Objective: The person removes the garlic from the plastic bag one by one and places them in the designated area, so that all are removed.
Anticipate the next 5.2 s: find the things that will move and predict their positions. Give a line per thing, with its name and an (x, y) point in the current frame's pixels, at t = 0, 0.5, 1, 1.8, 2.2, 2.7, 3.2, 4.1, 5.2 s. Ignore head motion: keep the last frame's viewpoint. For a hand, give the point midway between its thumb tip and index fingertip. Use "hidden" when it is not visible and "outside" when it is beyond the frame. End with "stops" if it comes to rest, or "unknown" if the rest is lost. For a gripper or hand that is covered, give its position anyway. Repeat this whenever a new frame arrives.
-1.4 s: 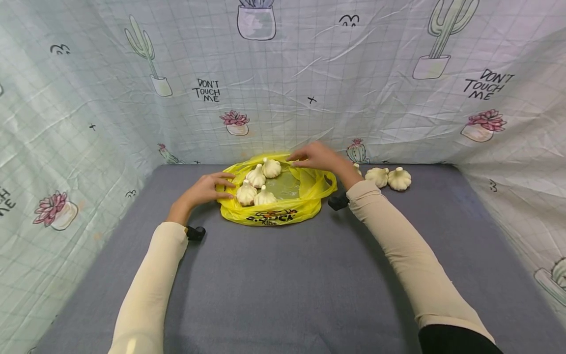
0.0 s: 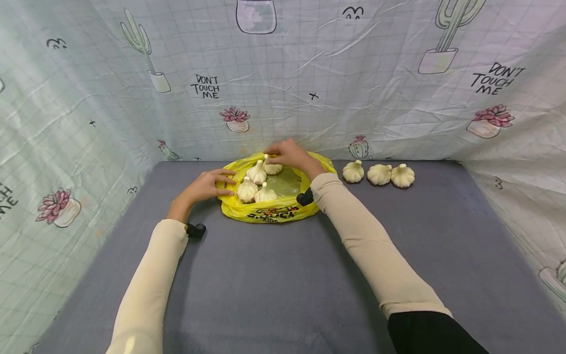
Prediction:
white garlic bulb: (272, 166) (273, 166) (276, 165) (288, 171) (302, 176) (320, 180) (336, 181) (351, 186) (356, 189)
right hand: (263, 158) (264, 160) (268, 160) (281, 167) (295, 172) (315, 176) (331, 176) (347, 181) (353, 184)

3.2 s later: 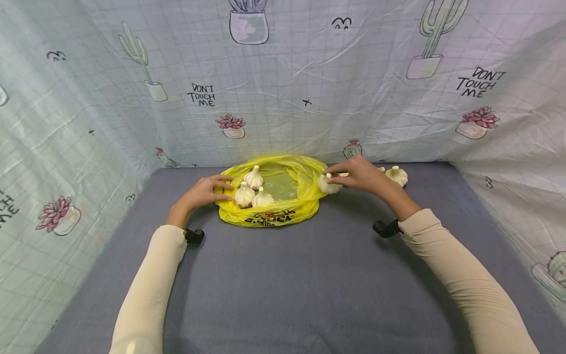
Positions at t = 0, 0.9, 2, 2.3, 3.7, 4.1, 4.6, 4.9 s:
white garlic bulb: (330, 184) (345, 189) (350, 192) stops
right hand: (325, 179) (341, 183) (347, 186) (348, 186) (340, 175) (314, 178) (280, 185) (270, 187)

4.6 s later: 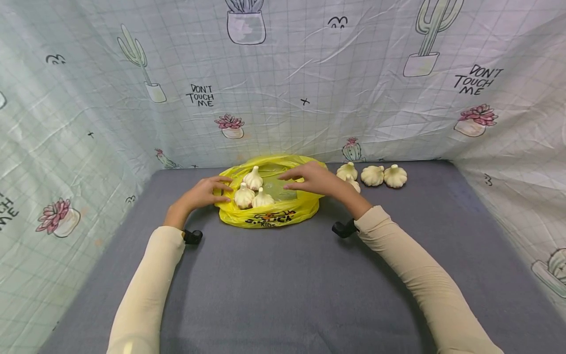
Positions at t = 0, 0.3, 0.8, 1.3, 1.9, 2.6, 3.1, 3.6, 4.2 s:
white garlic bulb: (263, 200) (263, 200) (263, 200) (263, 199) (263, 197) (268, 192) (275, 192) (291, 192) (302, 194)
right hand: (279, 184) (269, 186) (261, 189) (257, 193) (258, 191) (264, 185) (272, 184) (286, 185) (298, 186)

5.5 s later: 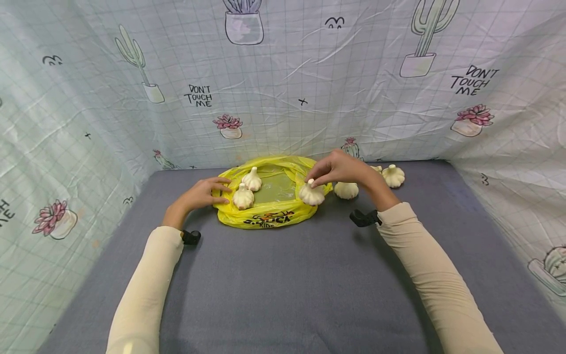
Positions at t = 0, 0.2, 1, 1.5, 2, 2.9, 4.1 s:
white garlic bulb: (312, 194) (315, 194) (330, 196) (343, 197) (357, 198) (376, 195) (372, 192)
right hand: (308, 185) (311, 184) (327, 186) (342, 189) (357, 189) (377, 185) (371, 181)

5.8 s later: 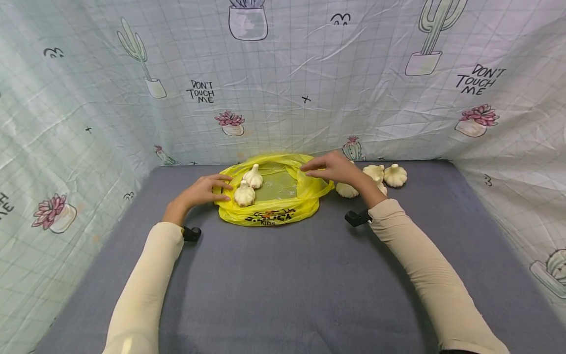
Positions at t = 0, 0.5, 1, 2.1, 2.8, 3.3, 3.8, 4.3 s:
white garlic bulb: (253, 178) (253, 178) (253, 178) (262, 174) (288, 180) (298, 184) (307, 185) (313, 189)
right hand: (302, 172) (276, 165) (258, 163) (261, 164) (288, 172) (299, 176) (309, 176) (317, 181)

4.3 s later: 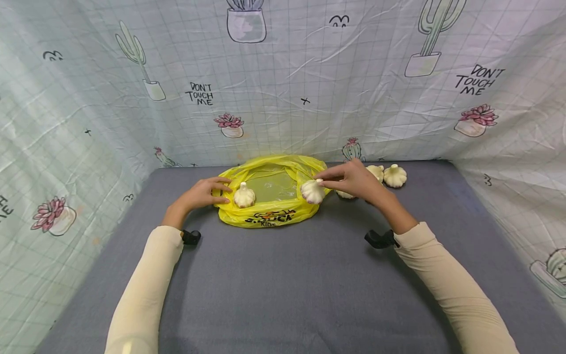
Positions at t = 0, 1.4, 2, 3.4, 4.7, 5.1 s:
white garlic bulb: (313, 191) (348, 190) (364, 194) (388, 197) (401, 193) (398, 193)
right hand: (317, 182) (354, 182) (370, 185) (398, 189) (406, 183) (400, 182)

